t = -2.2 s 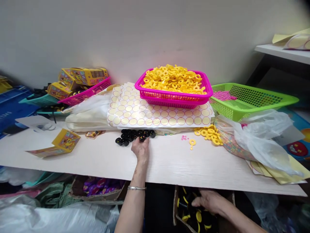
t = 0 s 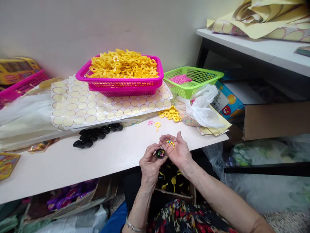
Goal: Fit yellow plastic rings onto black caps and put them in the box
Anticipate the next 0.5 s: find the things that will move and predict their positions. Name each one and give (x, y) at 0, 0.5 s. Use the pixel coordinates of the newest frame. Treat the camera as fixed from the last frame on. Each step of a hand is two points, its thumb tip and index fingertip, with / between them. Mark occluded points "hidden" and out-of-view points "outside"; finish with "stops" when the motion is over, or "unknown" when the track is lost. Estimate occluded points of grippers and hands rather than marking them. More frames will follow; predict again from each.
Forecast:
black cap: (160, 153) (151, 140)
small colorful beads: (170, 144) (179, 142)
left hand: (166, 157)/(160, 149) (156, 143)/(150, 137)

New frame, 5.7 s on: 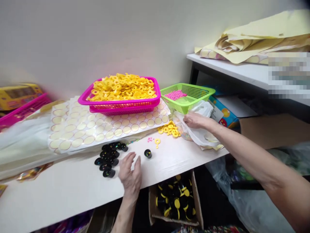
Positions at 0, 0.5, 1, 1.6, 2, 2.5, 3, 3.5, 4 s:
black cap: (148, 153) (147, 155) (150, 155) (147, 158) (150, 156) (151, 154) (150, 158) (151, 156) (155, 158)
yellow plastic ring: (157, 142) (156, 144) (156, 145) (145, 156) (150, 153) (150, 152) (149, 157) (150, 154) (154, 156)
left hand: (138, 159)/(136, 154) (153, 155)/(148, 151) (155, 157)/(152, 153) (151, 161)/(150, 155) (149, 152)/(151, 153) (149, 149)/(151, 154) (147, 151)/(151, 155) (148, 150)/(151, 153) (155, 159)/(150, 153)
right hand: (190, 123)/(188, 125) (160, 142)/(155, 143) (159, 146)/(159, 145) (149, 157)/(150, 158) (148, 156)/(148, 155) (149, 148)/(151, 151) (149, 154)/(148, 153) (150, 151)/(150, 153) (156, 154)/(158, 153)

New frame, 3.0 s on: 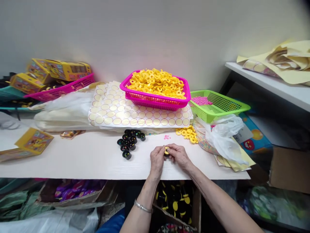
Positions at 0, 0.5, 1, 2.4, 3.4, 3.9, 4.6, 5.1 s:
black cap: (166, 153) (167, 152) (173, 155) (208, 218) (208, 213) (197, 204) hidden hidden
yellow plastic ring: (166, 152) (168, 150) (172, 152) (210, 219) (208, 212) (197, 203) hidden hidden
black cap: (126, 155) (126, 155) (126, 155) (126, 155) (126, 155) (126, 155) (130, 155) (160, 154)
left hand: (165, 146)/(167, 150) (166, 145)/(167, 149) (173, 155)/(167, 149) outside/(216, 211) (212, 220)/(214, 209) (196, 211)/(197, 194) (135, 156)/(129, 154) (162, 157)/(160, 151)
right hand: (167, 149)/(165, 148) (168, 146)/(166, 148) (175, 152)/(176, 151) (211, 194)/(204, 195) (210, 221)/(199, 200) (192, 209)/(189, 195) (182, 206)/(181, 202) (182, 137)/(180, 135)

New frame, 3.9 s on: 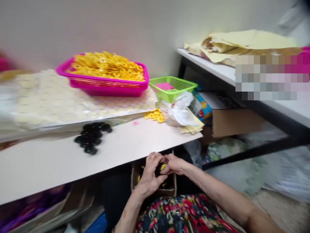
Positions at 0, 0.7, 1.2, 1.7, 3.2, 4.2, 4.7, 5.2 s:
black cap: (90, 150) (92, 153) (129, 142) (129, 142) (129, 143) (130, 141) (126, 142) (126, 142)
yellow plastic ring: hidden hidden hidden hidden hidden (144, 123) (136, 151) (133, 142)
left hand: (163, 173)/(163, 161) (98, 151)/(92, 152) (131, 144)/(128, 140) (132, 145)/(129, 140) (132, 145)/(131, 141) (128, 148)/(127, 138) (138, 147)/(139, 147) (122, 145)/(124, 146)
right hand: (161, 174)/(159, 165) (153, 176)/(152, 173) (149, 122)/(146, 120) (146, 121)/(145, 121) (132, 139)/(131, 143) (144, 122)/(145, 125) (137, 146)/(139, 148) (133, 147)/(133, 145)

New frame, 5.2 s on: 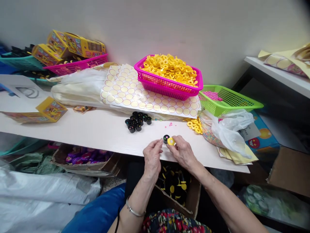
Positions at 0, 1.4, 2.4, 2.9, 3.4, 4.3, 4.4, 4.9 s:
black cap: (166, 138) (167, 139) (172, 144) (187, 169) (184, 176) hidden hidden hidden
yellow plastic ring: (171, 142) (168, 139) (173, 143) (187, 168) (184, 174) hidden hidden hidden
black cap: (131, 129) (131, 129) (131, 129) (131, 129) (131, 129) (130, 131) (137, 135) (164, 136)
left hand: (163, 141)/(163, 141) (166, 133)/(166, 136) (175, 148)/(176, 144) (189, 170)/(192, 166) (187, 181)/(187, 179) (136, 133)/(130, 129) (142, 136)/(137, 132) (165, 140)/(165, 135)
right hand: (170, 146)/(170, 144) (166, 132)/(166, 136) (173, 151)/(174, 142) (186, 179)/(178, 161) (182, 184)/(176, 171) (177, 175)/(175, 174) (182, 152)/(180, 154) (180, 125)/(178, 126)

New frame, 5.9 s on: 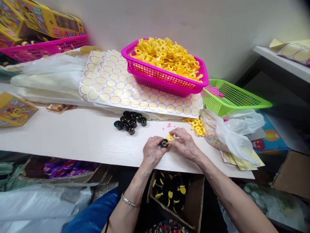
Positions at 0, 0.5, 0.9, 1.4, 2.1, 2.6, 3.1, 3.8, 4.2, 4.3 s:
yellow plastic ring: (171, 138) (179, 139) hidden hidden hidden hidden hidden (181, 140) stops
right hand: (171, 140)/(170, 134) (179, 139)/(178, 136) (170, 128)/(168, 129) (168, 131)/(168, 134) (172, 137)/(172, 138) (166, 142)/(166, 145) (168, 143)/(167, 147) (183, 139)/(181, 136) (180, 141)/(182, 139) (180, 140)/(181, 138)

